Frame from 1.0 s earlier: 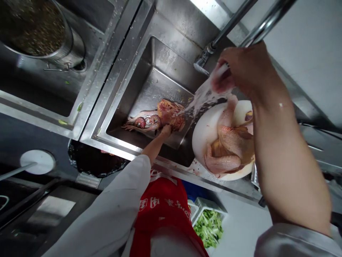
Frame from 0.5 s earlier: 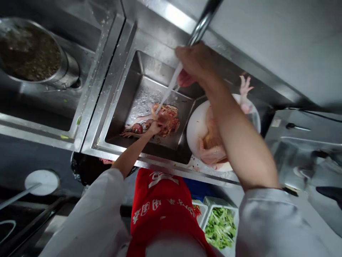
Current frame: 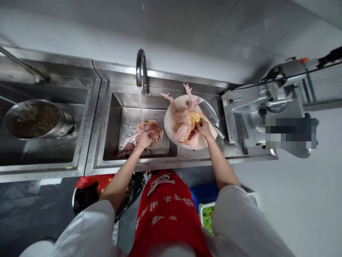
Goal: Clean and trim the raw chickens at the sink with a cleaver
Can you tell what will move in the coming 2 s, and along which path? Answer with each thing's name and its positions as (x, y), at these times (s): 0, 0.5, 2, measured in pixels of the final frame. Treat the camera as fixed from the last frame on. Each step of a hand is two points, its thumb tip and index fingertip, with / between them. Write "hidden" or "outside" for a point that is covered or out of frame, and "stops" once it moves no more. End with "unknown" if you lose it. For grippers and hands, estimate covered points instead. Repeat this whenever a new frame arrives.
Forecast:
whole raw chicken with feet and yellow fat: (186, 123) (196, 126) (191, 125)
left hand: (153, 136)/(155, 133) (193, 126)/(191, 113) (182, 130)/(178, 116)
right hand: (197, 123)/(199, 118) (191, 127)/(198, 116) (191, 128)/(190, 116)

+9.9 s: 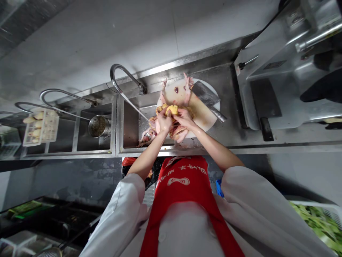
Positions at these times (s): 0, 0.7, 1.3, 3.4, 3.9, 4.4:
right hand: (170, 114)/(171, 113) (172, 115)/(173, 113) (176, 121)/(177, 116) (180, 115)/(183, 114) (177, 120)/(175, 117) (178, 124)/(181, 127)

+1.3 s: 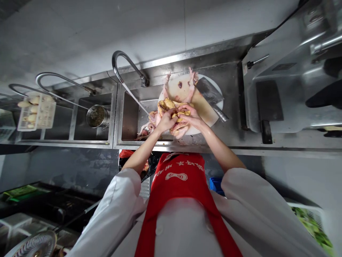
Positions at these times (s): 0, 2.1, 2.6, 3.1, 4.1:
right hand: (178, 116)/(179, 111) (182, 110)/(185, 110) (179, 115)/(177, 112) (179, 120)/(182, 123) (182, 120)/(188, 122)

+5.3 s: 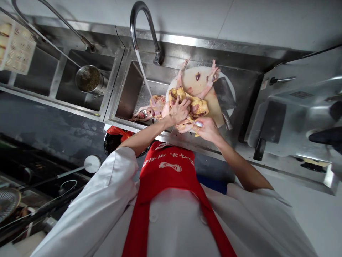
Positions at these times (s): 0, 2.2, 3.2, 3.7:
chicken gizzard with yellow fat: (198, 126) (234, 112) (196, 93) (189, 86)
right hand: (194, 126)/(196, 129) (217, 113)/(219, 111) unknown

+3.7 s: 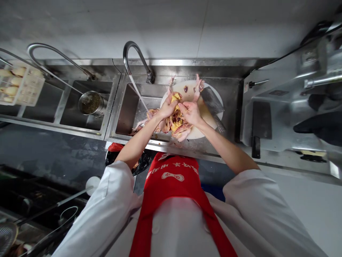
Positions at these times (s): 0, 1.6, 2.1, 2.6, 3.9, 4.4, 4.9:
chicken gizzard with yellow fat: (176, 99) (179, 98) (178, 101) (176, 104) (179, 102) (181, 103) (182, 104)
left hand: (182, 97)/(182, 96) (178, 99)/(179, 98) (181, 103)/(179, 101) (175, 93)/(175, 101) (182, 97)/(187, 94) (188, 107)/(188, 99) (186, 102)/(186, 98)
right hand: (176, 102)/(185, 111) (177, 101)/(180, 103) (178, 107)/(181, 111) (175, 110)/(179, 108) (178, 92)/(182, 100) (183, 92)/(181, 99) (183, 94)/(182, 100)

